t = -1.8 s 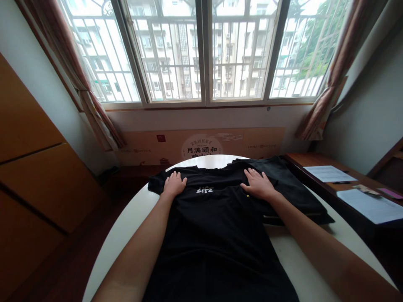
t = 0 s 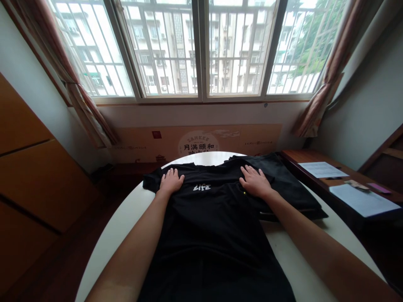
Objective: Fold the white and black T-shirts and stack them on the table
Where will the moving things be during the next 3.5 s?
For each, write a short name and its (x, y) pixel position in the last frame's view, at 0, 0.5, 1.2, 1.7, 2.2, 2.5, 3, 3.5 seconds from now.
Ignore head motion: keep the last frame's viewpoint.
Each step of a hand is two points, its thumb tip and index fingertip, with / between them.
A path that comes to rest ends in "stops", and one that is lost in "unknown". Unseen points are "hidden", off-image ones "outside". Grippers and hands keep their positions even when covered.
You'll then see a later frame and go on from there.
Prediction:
left hand: (183, 175)/(175, 169) (183, 175)/(176, 170) (181, 175)/(176, 170) (181, 176)/(176, 170) (181, 177)/(173, 172) (173, 178)/(164, 175) (198, 169)/(195, 166) (194, 165)/(192, 161)
right hand: (241, 178)/(241, 167) (226, 179)/(224, 177) (221, 169)/(222, 161) (253, 175)/(260, 176) (269, 160)/(271, 156) (274, 170)/(271, 168) (229, 166)/(228, 165) (232, 164)/(232, 158)

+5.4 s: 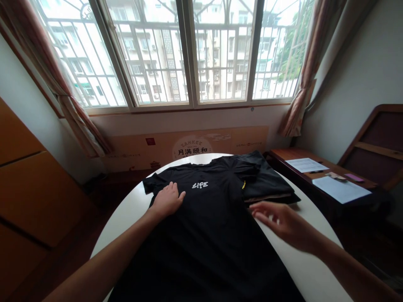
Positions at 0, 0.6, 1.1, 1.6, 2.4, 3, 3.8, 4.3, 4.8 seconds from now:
left hand: (183, 191)/(175, 185) (176, 182)/(172, 177) (157, 183)/(153, 181) (150, 184)/(150, 180) (156, 178)/(153, 181) (197, 176)/(195, 170) (199, 181)/(196, 174) (169, 292)/(171, 246) outside/(172, 262)
right hand: (257, 214)/(251, 208) (248, 160)/(251, 159) (253, 164)/(255, 164) unknown

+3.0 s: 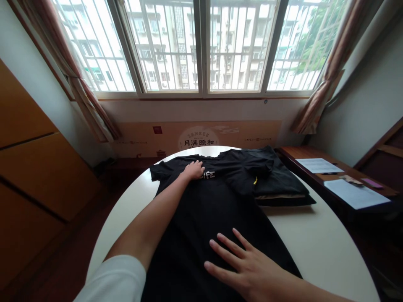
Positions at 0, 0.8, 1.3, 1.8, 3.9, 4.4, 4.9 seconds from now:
left hand: (203, 167)/(201, 162) (204, 173)/(201, 166) (171, 282)/(175, 237) outside/(175, 254) (160, 218)/(160, 206) (157, 173)/(154, 168) (158, 166)/(156, 162)
right hand: (229, 295)/(205, 268) (229, 277)/(214, 236) (234, 295)/(219, 238) outside/(215, 241) (251, 162)/(258, 161) (257, 153)/(258, 153) (253, 155)/(253, 151)

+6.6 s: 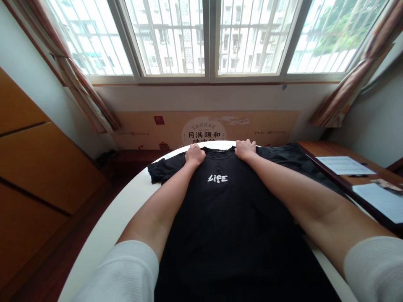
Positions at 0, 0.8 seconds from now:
left hand: (201, 151)/(200, 149) (183, 162)/(182, 157)
right hand: (237, 148)/(237, 146) (215, 162)/(221, 153)

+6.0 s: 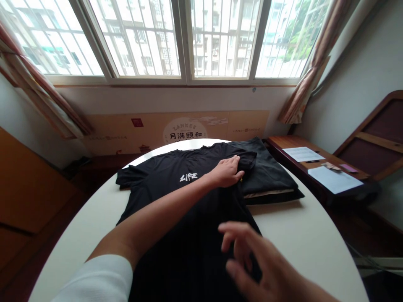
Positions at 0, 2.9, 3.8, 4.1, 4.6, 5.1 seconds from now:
black T-shirt with white and yellow print: (190, 218) (190, 218) (190, 218) (194, 220) (193, 223) (189, 226)
left hand: (243, 173)/(239, 157) outside/(298, 286) (148, 173)/(138, 170) (156, 172)/(152, 170) stops
right hand: (226, 268)/(214, 234) (219, 163)/(223, 152) (222, 158)/(225, 147) (246, 155)/(252, 148) (243, 156)/(248, 154) (213, 146)/(213, 142)

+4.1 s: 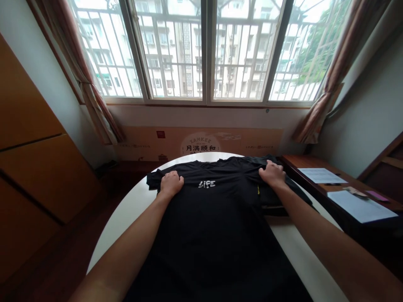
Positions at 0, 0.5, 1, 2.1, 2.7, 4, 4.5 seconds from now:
black T-shirt with white and yellow print: (212, 223) (209, 227) (208, 228) (196, 234) (200, 228) (196, 233) (196, 234)
left hand: (180, 177)/(176, 175) (180, 178)/(176, 176) (180, 179)/(177, 177) (180, 179)/(178, 177) (209, 175)/(202, 168) (214, 183)/(204, 174) (202, 180)/(202, 174)
right hand: (260, 169)/(266, 163) (258, 169)/(262, 168) (231, 158)/(231, 155) (216, 188)/(217, 188) (260, 262)/(266, 258) unknown

